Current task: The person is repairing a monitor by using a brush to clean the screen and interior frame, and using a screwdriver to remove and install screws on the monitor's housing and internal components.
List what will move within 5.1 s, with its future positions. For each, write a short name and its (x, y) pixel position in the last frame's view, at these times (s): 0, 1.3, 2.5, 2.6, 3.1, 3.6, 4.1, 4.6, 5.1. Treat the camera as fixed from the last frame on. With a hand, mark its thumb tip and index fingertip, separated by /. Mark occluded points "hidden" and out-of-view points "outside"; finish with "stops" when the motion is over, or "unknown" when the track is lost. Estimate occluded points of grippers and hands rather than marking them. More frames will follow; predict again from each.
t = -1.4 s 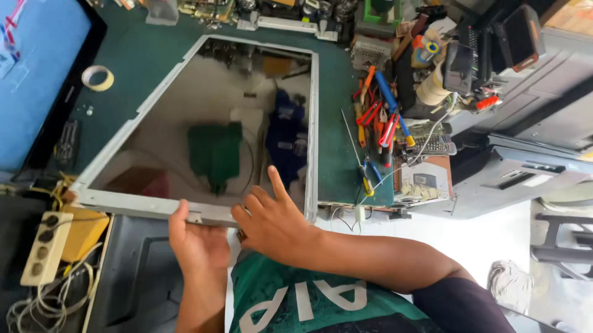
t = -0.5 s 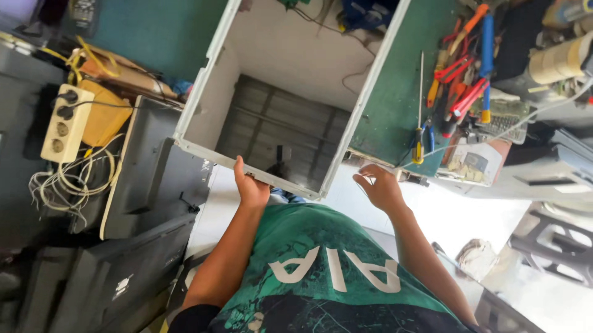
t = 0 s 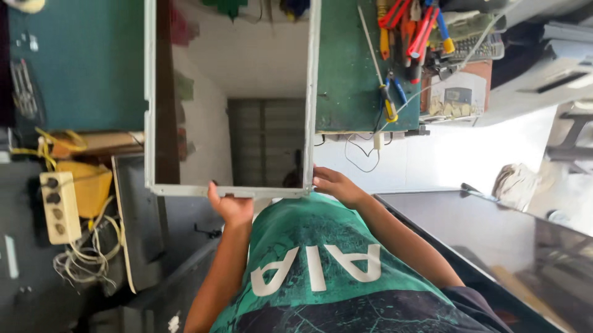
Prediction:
LCD panel with metal frame: (232, 83) (258, 59) (218, 69) (220, 67) (220, 59) (227, 58) (175, 37) (182, 34) (182, 35)
left hand: (212, 186)/(226, 177) (165, 192)/(188, 170) (210, 206)/(222, 196) (214, 204)/(228, 193) (212, 200)/(226, 202) (149, 214)/(177, 207) (7, 85)/(56, 100) (14, 6)/(64, 38) (26, 16)/(67, 46)
right hand: (309, 183)/(308, 173) (327, 179)/(308, 173) outside outside outside outside outside/(366, 26) (376, 43)/(347, 70) (369, 42)/(350, 72)

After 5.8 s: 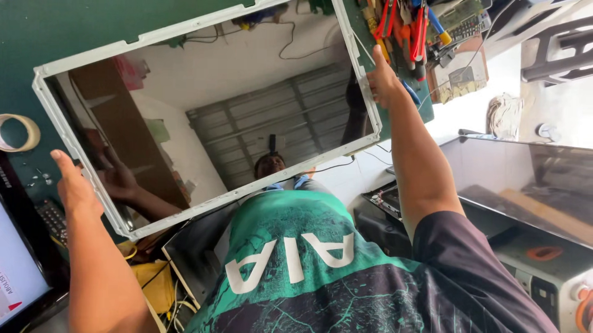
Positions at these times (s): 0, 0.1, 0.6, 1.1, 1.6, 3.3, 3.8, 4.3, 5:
paintbrush with red-tipped wooden handle: hidden hidden hidden hidden hidden hidden hidden outside (320, 160)
left hand: (51, 155)/(88, 163) (51, 161)/(93, 164) (69, 170)/(94, 163) (185, 226)/(186, 224) (364, 112)/(357, 83) unknown
right hand: (380, 50)/(363, 83) (379, 53)/(378, 64) (390, 56)/(376, 78) (437, 46)/(401, 53) (372, 95)/(352, 74) unknown

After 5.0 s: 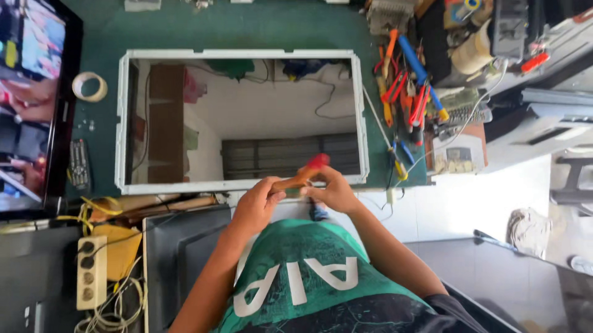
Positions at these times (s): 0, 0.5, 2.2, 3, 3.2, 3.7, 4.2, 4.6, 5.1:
paintbrush with red-tipped wooden handle: (301, 178) (303, 170) (373, 41) (277, 53) (184, 48) (127, 5) (115, 166) (102, 209) (119, 183)
left hand: (286, 198)/(281, 184) (257, 232)/(252, 214) (263, 281)/(261, 281) (228, 294)/(233, 293) (203, 289)/(207, 280) (192, 289)/(201, 287) (190, 262)/(193, 260) (173, 236)/(175, 231) (169, 224)/(173, 219)
right hand: (301, 200)/(304, 186) (300, 177)/(303, 170) (369, 22)/(375, 35) (283, 44)/(285, 48) (192, 43)/(194, 45) (128, 11)/(121, 11) (120, 167)/(117, 165) (109, 201)/(106, 198) (136, 188)/(131, 187)

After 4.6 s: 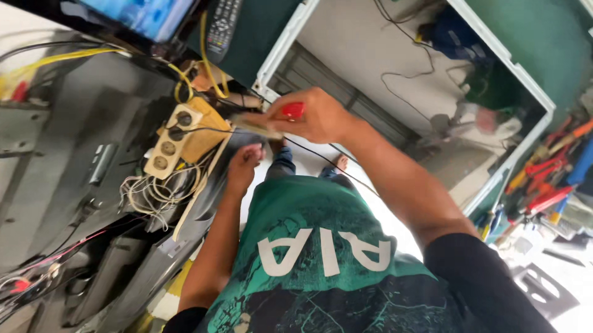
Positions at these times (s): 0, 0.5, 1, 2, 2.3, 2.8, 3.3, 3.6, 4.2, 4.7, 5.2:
paintbrush with red-tipped wooden handle: (266, 120) (304, 108) (413, 162) (542, 274) (461, 217) (437, 152) (538, 151) (355, 75) (312, 75) outside (542, 150)
left hand: (261, 153)/(263, 147) (267, 141)/(268, 135) (284, 179)/(285, 175) (280, 209)/(280, 221) (281, 211)/(278, 218) (267, 197)/(265, 201) (257, 170)/(256, 175) (265, 166)/(261, 173) (266, 166)/(263, 165) (258, 191)/(260, 192) (265, 178)/(265, 180)
right hand: (279, 118)/(275, 110) (313, 123)/(310, 119) (402, 171)/(388, 170) (524, 258)/(525, 260) (447, 210)/(453, 210) (404, 151)/(408, 148) (542, 140)/(537, 146) (341, 81)/(325, 81) (296, 95)/(297, 84) outside (537, 150)/(546, 152)

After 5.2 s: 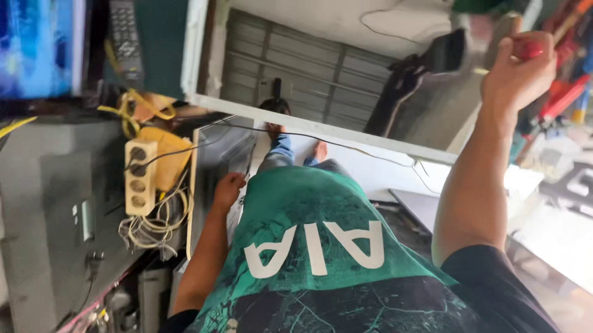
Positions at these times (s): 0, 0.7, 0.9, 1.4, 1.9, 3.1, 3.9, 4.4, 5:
paintbrush with red-tipped wooden handle: (511, 46) (539, 174) (457, 166) (364, 4) outside outside stops
long screwdriver with yellow and black handle: (500, 134) (500, 134) (500, 134) (500, 134) (500, 134) (485, 125) (488, 142) outside outside
left hand: (246, 177)/(248, 179) (277, 173)/(274, 170) (319, 178)/(317, 154) (347, 32)/(337, 14) outside unknown
right hand: (508, 48)/(518, 46) (535, 178)/(543, 177) (468, 184)/(477, 171) (437, 181)/(436, 168) (379, 236)/(379, 233) (467, 147)/(489, 139) (470, 160)/(486, 155) outside outside

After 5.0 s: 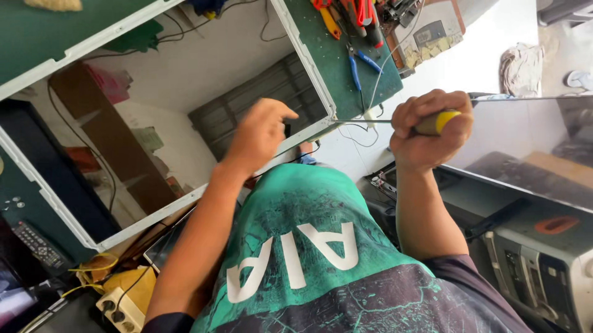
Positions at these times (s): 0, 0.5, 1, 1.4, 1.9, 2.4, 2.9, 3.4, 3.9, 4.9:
long screwdriver with yellow and black handle: (403, 122) (404, 108) (395, 99) (405, 111) (373, 114) (379, 128) (391, 135) (376, 116) (363, 117) (393, 104)
left hand: (275, 130)/(292, 120) (319, 144)/(339, 123) (316, 132)/(328, 115) (325, 123)/(333, 128) (323, 111)/(322, 108) (338, 74)/(339, 70) (364, 61)/(363, 57) (346, 59)/(348, 55) (323, 129)/(329, 122) (330, 126)/(327, 127)
right hand: (474, 121)/(427, 115) (444, 109)/(399, 108) (437, 97)/(372, 106) (454, 121)/(386, 116) (349, 122)/(354, 104) (354, 133)/(353, 127) (365, 137)/(361, 128) (357, 125)/(354, 118) (335, 125)/(341, 116) (368, 115)/(371, 107)

